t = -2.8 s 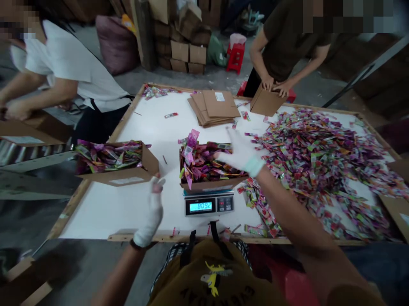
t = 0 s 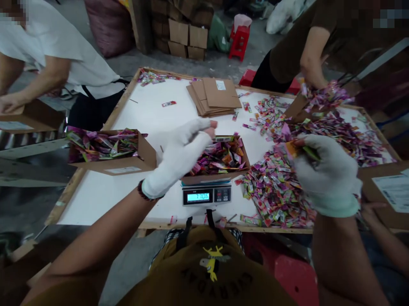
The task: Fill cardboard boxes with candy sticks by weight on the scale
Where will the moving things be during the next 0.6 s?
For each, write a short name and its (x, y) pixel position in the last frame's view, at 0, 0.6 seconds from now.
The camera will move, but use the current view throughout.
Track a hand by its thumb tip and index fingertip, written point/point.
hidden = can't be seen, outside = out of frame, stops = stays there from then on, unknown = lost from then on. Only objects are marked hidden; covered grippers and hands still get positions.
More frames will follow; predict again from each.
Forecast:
small bunch of candy sticks: (302, 150) (293, 143)
left hand: (213, 132)/(217, 126) (169, 143)/(170, 137)
right hand: (297, 154)/(291, 142) (292, 146)/(286, 137)

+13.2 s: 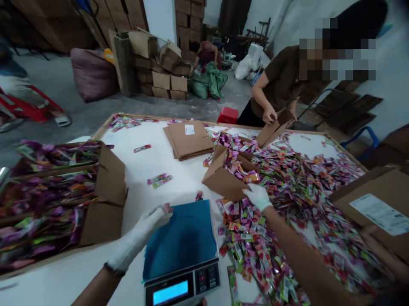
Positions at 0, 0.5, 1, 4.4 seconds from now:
open cardboard box of candy sticks: (230, 173) (240, 214) (172, 236) (176, 249)
right hand: (244, 190)/(245, 191) (267, 242)/(262, 237) (198, 272)/(193, 270) (267, 270)/(264, 258)

